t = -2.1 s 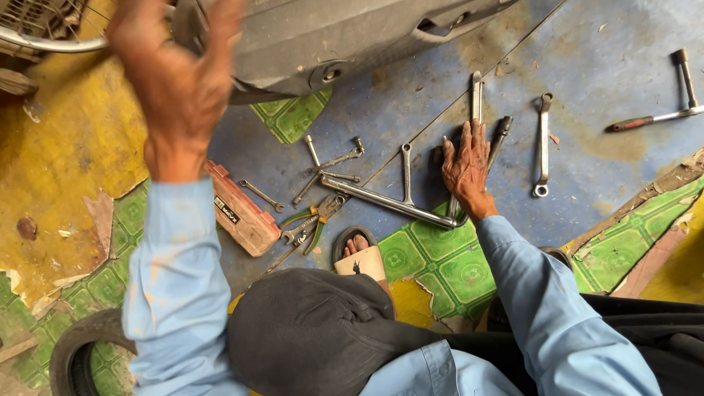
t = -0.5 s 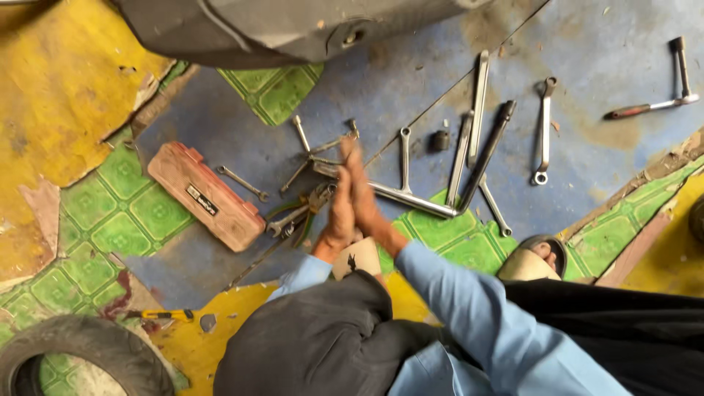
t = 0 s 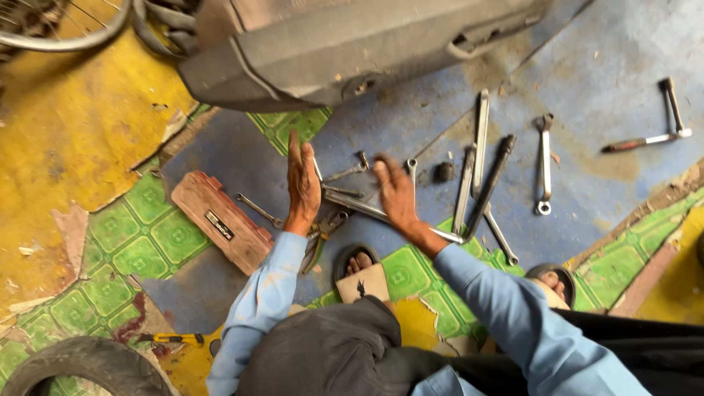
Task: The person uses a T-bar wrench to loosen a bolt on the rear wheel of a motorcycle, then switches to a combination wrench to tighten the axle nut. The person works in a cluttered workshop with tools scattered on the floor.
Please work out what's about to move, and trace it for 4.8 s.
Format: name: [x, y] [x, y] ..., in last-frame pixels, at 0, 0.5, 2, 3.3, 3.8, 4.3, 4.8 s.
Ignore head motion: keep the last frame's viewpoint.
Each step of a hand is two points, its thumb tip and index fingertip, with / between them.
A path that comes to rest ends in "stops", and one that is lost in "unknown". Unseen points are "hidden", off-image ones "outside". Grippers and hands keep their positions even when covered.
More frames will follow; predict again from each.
left hand: [307, 140]/[293, 122] [179, 104]/[153, 75] outside unknown
right hand: [374, 165]/[373, 150] [376, 158]/[358, 146] [365, 49]/[335, 50] unknown

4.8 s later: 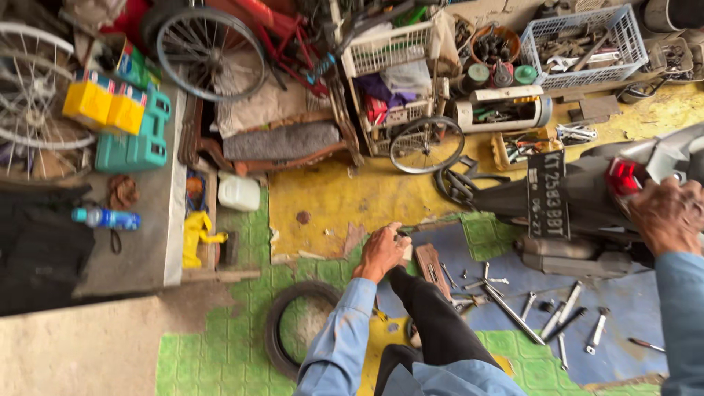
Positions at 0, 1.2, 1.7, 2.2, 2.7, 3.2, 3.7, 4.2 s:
left hand: [409, 239]/[400, 223] [412, 147]/[410, 138] [429, 134]/[426, 127] [460, 162]/[458, 158] [615, 149]/[617, 142] [663, 175]/[677, 165] [671, 182]/[683, 173] [669, 186]/[678, 175]
right hand: [636, 177]/[652, 187] [634, 206]/[647, 231] [614, 231]/[625, 247] [625, 205]/[634, 220] [624, 176]/[644, 192] [619, 182]/[644, 191] [626, 190]/[651, 198] [624, 188]/[654, 197]

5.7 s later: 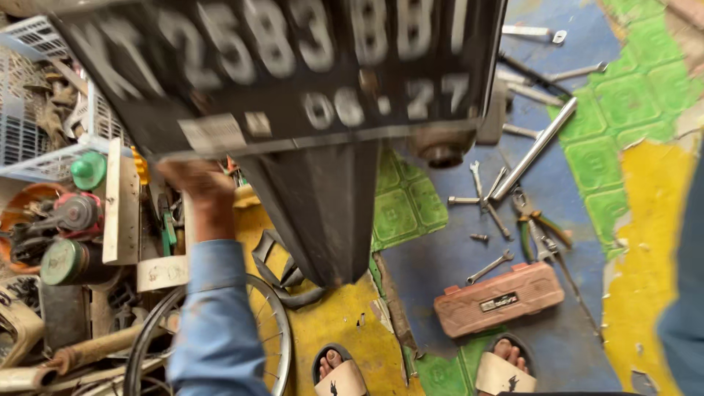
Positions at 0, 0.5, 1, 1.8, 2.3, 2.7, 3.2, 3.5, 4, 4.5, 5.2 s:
scooter rear wheel with black tire: hidden hidden [339, 106] [333, 90] [335, 86] [353, 87] [344, 87] [340, 81] stops
left hand: [192, 111]/[205, 101] [298, 155]/[327, 161] [279, 130]/[289, 150] [335, 133]/[334, 118] [336, 119]/[340, 124] [336, 118]/[339, 121] [339, 115]/[344, 120] [338, 122]/[340, 122] [303, 151]/[297, 154] [321, 156]/[307, 146] [296, 159]/[307, 163]

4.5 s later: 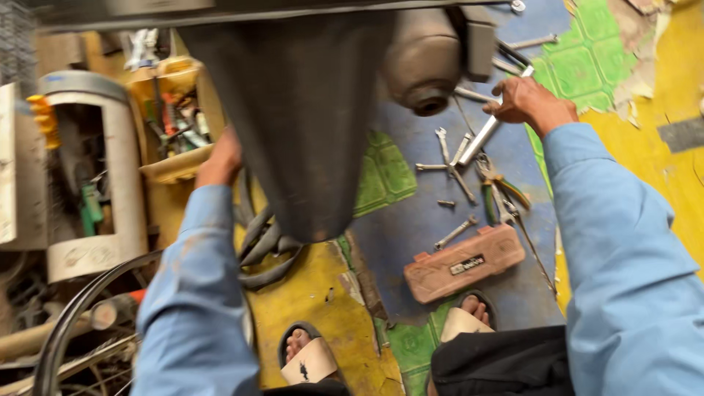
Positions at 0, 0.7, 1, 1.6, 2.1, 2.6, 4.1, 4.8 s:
green and yellow handled pliers: [494, 186] [494, 186] [499, 168] [375, 177] [323, 206] [196, 229] hidden [215, 115]
silver combination wrench: [473, 96] [473, 96] [473, 96] [473, 96] [473, 96] [466, 102] [425, 137] [358, 168]
left hand: [283, 116]/[264, 106] [253, 119]/[265, 127] [247, 132]/[266, 142] [357, 156]/[368, 168] [330, 198]/[321, 214] [203, 241]/[188, 242] [191, 174]/[193, 150] [230, 117]/[223, 117]
right hand: [467, 107]/[483, 85] [483, 187]/[493, 180] [475, 152]/[475, 166] [362, 155]/[371, 166] [401, 109]/[401, 110] [447, 116]/[459, 95] [424, 111]/[420, 118] [375, 197]/[371, 199]

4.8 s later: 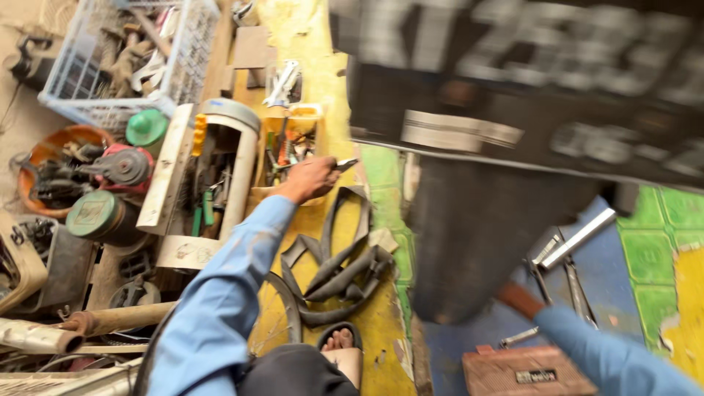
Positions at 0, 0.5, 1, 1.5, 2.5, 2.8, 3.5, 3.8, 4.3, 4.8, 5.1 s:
green and yellow handled pliers: [336, 167] [373, 152] [391, 142] [401, 145] [408, 148] [409, 150] stops
silver combination wrench: [440, 242] [387, 249] [395, 266] [395, 262] [396, 259] [386, 245] [392, 181] [387, 170] [389, 175] [384, 176] [402, 184]
small brake adjuster nut: hidden hidden [399, 155] [399, 155] [399, 155] [399, 155] [399, 155] [399, 155] [409, 160] [406, 160] [421, 165]
left hand: [344, 170]/[337, 168] [375, 152]/[375, 148] [388, 143]/[394, 138] [395, 147]/[398, 146] [406, 154]/[410, 144] [408, 156]/[407, 155] [410, 160]/[403, 160] [410, 154]/[414, 149] [413, 158]/[410, 158] [410, 164]/[410, 152] [412, 158]/[406, 151]
right hand: [448, 274]/[443, 274] [397, 229]/[392, 229] [404, 249]/[398, 249] [403, 244]/[398, 244] [405, 241]/[399, 242] [396, 227]/[391, 228] [409, 173]/[403, 169] [403, 163]/[397, 152] [402, 161]/[397, 161] [395, 168]/[392, 166] [404, 177]/[405, 178]

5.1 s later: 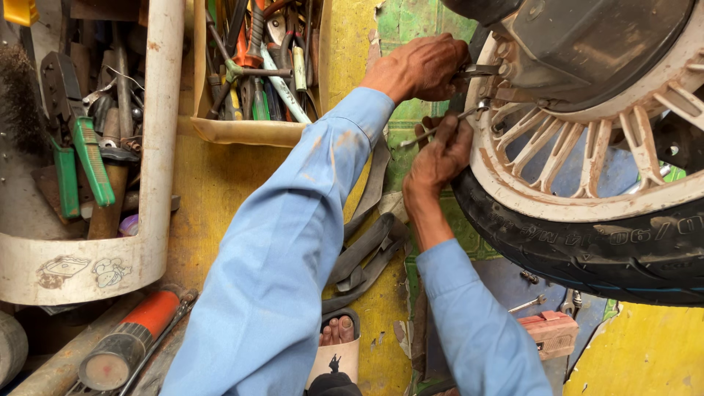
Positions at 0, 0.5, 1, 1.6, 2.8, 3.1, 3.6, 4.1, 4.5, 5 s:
left hand: [460, 82]/[452, 66] [459, 82]/[450, 72] [452, 87]/[445, 83] [473, 85]/[446, 90] [493, 87]/[444, 88] [491, 88]/[441, 91] [489, 104]/[445, 95] [488, 100]/[440, 87] [484, 97]/[443, 80] [485, 96]/[449, 76]
right hand: [450, 118]/[444, 116] [444, 130]/[439, 125] [445, 125]/[441, 114] [479, 139]/[460, 126] [500, 99]/[478, 101] [499, 103]/[477, 104] [492, 112]/[469, 101] [491, 106]/[478, 101] [497, 110]/[472, 109] [491, 100]/[484, 101]

